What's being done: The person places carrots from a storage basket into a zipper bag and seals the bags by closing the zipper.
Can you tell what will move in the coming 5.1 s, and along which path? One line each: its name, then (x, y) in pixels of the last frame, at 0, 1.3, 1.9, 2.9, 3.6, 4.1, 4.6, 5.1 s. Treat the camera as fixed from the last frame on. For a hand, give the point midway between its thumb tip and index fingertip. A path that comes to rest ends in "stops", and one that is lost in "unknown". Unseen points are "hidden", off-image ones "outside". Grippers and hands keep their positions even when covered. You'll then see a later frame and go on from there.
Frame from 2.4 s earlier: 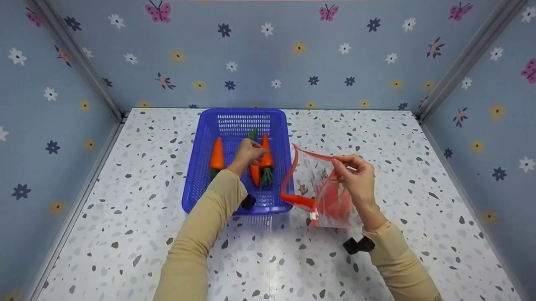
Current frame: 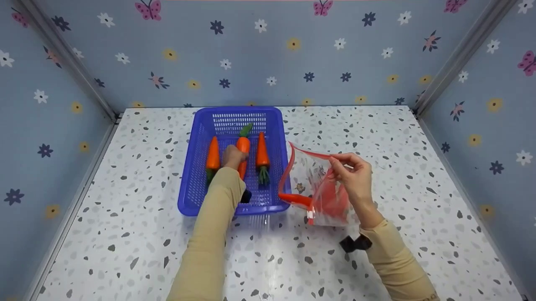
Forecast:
orange toy carrot with broad green leaves: hidden (253, 139) (267, 156) (290, 183) (310, 179) (319, 191) (314, 190) (314, 190)

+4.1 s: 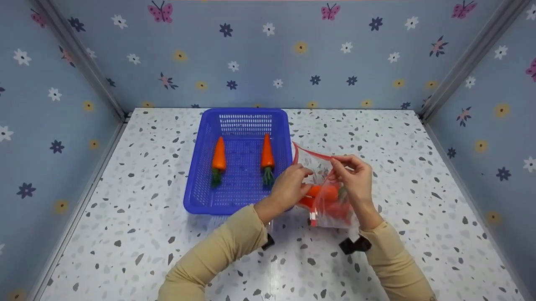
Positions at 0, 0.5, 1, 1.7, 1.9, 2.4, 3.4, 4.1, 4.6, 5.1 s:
orange toy carrot with dark green stalks: (267, 156) (267, 156) (267, 156) (267, 156) (270, 152) (270, 152) (269, 145) (274, 130) (282, 134) (282, 158)
left hand: (306, 175) (290, 163) (273, 143) (264, 143) (263, 146) (264, 155) (260, 153) (263, 139) (268, 144) (269, 168)

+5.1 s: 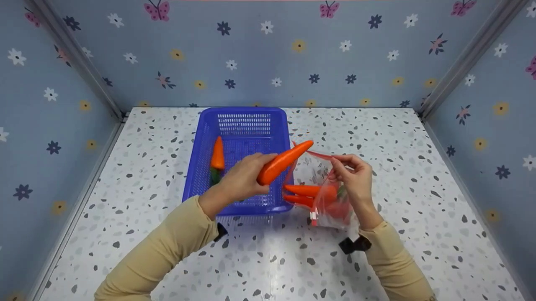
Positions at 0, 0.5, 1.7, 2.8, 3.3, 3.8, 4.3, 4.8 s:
orange toy carrot with dark green stalks: (280, 166) (285, 186) (320, 188) (319, 184) stops
left hand: (268, 168) (273, 188) (306, 179) (262, 139) (237, 134) (221, 142) (218, 145) (221, 149)
right hand: (328, 156) (326, 156) (332, 155) (341, 151) stops

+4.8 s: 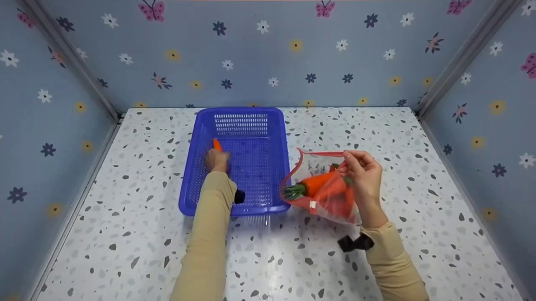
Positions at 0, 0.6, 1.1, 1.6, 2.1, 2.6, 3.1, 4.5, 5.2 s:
light orange toy carrot with green top: (218, 150) (219, 151) (224, 145) (232, 133) (245, 132) (266, 149) (281, 175) (328, 179) (322, 188)
left hand: (219, 149) (219, 155) (222, 149) (228, 136) (242, 131) (261, 146) (272, 171) (316, 170) (305, 161)

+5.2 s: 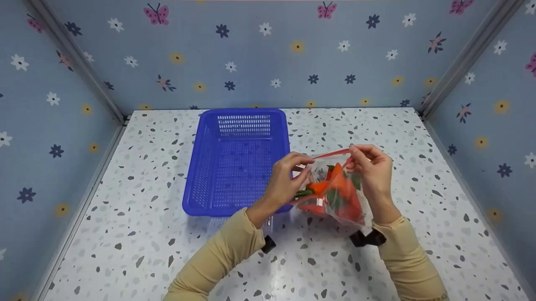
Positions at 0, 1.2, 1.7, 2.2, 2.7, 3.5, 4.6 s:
light orange toy carrot with green top: (322, 186) (322, 180) (320, 178) (319, 177) (315, 176) hidden hidden
clear printed zipper bag with red seal: (332, 189) (327, 188) (328, 184) (326, 181) (323, 181) (334, 187) (339, 198)
left hand: (307, 161) (290, 153) (287, 144) (285, 142) (278, 143) (267, 136) (357, 152)
right hand: (344, 144) (339, 142) (348, 159) (347, 189) (350, 192) (373, 166) (357, 158)

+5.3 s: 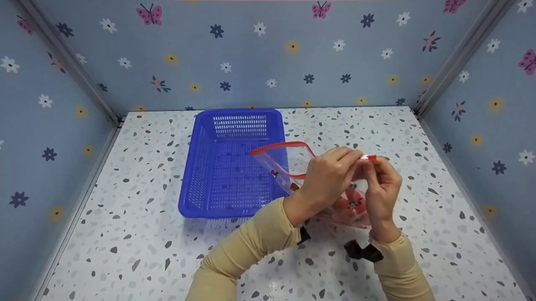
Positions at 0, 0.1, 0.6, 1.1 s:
clear printed zipper bag with red seal: (339, 199) (339, 199) (339, 190) (342, 188)
left hand: (356, 154) (356, 154) (336, 156) (297, 156)
right hand: (356, 157) (356, 157) (373, 153) (390, 147)

